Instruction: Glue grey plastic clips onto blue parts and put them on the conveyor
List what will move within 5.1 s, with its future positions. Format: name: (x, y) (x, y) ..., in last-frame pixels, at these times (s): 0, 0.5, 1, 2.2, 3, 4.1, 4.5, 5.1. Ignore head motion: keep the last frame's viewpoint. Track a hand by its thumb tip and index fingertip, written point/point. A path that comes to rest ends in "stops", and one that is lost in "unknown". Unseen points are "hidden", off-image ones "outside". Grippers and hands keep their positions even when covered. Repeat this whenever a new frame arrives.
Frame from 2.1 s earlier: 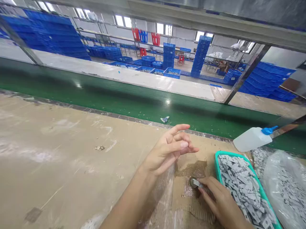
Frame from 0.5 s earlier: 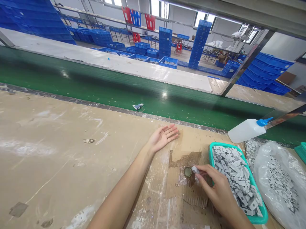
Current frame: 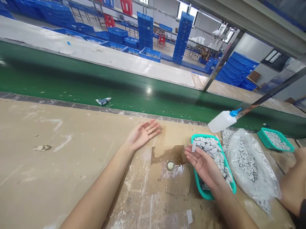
grey plastic clip: (194, 147) (195, 149) (194, 150) (192, 152) (192, 152) (189, 155) (180, 160) (178, 160)
left hand: (148, 124)/(153, 120) (148, 124)/(154, 120) (148, 124)/(152, 120) (147, 123)/(148, 124) (139, 140)/(140, 133) (141, 139)/(141, 132) (148, 135)/(148, 130) (178, 111)/(174, 106)
right hand: (195, 148)/(190, 145) (197, 146)/(190, 146) (195, 148)/(190, 147) (194, 151)/(188, 149) (194, 151)/(187, 150) (188, 160)/(185, 155) (182, 165)/(179, 160) (180, 164)/(176, 158)

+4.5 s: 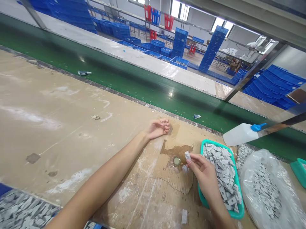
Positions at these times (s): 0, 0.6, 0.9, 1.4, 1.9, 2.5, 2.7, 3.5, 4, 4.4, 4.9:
grey plastic clip: (187, 156) (185, 156) (184, 155) (184, 158) (184, 159) (183, 158) (183, 157) (176, 160) (186, 155) (183, 156) (181, 155)
blue plastic part: (197, 116) (197, 116) (198, 114) (179, 113) (167, 114) (146, 134) (144, 131) (126, 142) (158, 143) (172, 154) (174, 154)
left hand: (164, 127)/(165, 123) (194, 114)/(192, 109) (195, 113)/(194, 110) (180, 117)/(182, 113) (176, 117)/(172, 111) (165, 128)/(167, 125) (164, 128)/(167, 125) (167, 129)/(167, 126) (174, 149)/(175, 142) (179, 164)/(182, 155) (181, 163)/(181, 156)
right hand: (188, 160)/(186, 157) (187, 161)/(184, 154) (187, 161)/(183, 153) (184, 165)/(183, 156) (186, 164)/(184, 156) (182, 163)/(182, 157) (183, 162)/(184, 154) (178, 165)/(177, 163) (189, 163)/(186, 154) (189, 165)/(183, 156) (187, 165)/(180, 155)

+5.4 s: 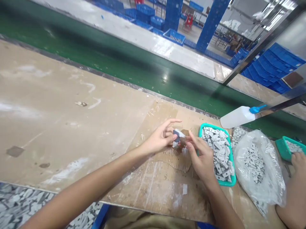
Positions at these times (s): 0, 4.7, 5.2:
grey plastic clip: (180, 133) (87, 53) (87, 53)
blue plastic part: (176, 135) (75, 55) (75, 55)
left hand: (180, 137)/(181, 127) (147, 104)/(154, 102) (148, 105)/(154, 103)

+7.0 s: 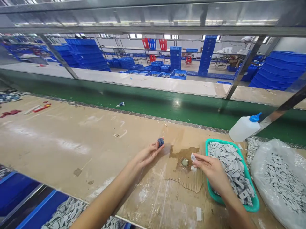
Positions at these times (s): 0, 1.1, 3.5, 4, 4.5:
blue plastic part: (161, 142) (158, 148) (166, 146) (171, 117) (164, 114)
grey plastic clip: (193, 158) (193, 163) (173, 139) (173, 114) (166, 112)
left hand: (159, 145)/(160, 140) (164, 151)/(165, 148) (155, 150)/(162, 144) (172, 114)/(171, 115) (170, 109)/(167, 107)
right hand: (194, 159)/(191, 154) (186, 163)/(183, 161) unknown

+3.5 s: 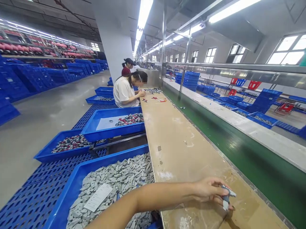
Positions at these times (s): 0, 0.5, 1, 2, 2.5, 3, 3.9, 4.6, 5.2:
blue plastic part: (226, 195) (237, 163) (229, 153) (216, 137) stops
grey plastic clip: (230, 192) (240, 162) (232, 152) (218, 137) stops
blue plastic part: outside outside outside (281, 214) (241, 192) (231, 184) (235, 198) (249, 224) outside
left hand: (227, 194)/(229, 192) (252, 166)/(247, 165) (247, 157)/(243, 152) (260, 208)/(250, 189) (239, 198)/(235, 187) (235, 192)/(233, 186) (243, 216)/(242, 206) outside outside

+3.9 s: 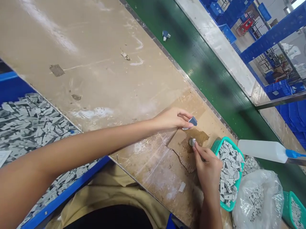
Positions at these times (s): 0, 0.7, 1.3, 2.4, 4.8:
blue plastic part: (193, 121) (203, 142) (210, 148) (205, 135) (203, 53)
grey plastic clip: (194, 142) (232, 147) (233, 148) (207, 128) (205, 51)
left hand: (193, 128)/(193, 120) (194, 148)/(197, 139) (197, 152)/(198, 144) (185, 131)/(190, 121) (181, 104)/(182, 93)
right hand: (195, 149)/(192, 144) (209, 155)/(209, 147) (203, 156)/(201, 146) (236, 163)/(232, 151) unknown

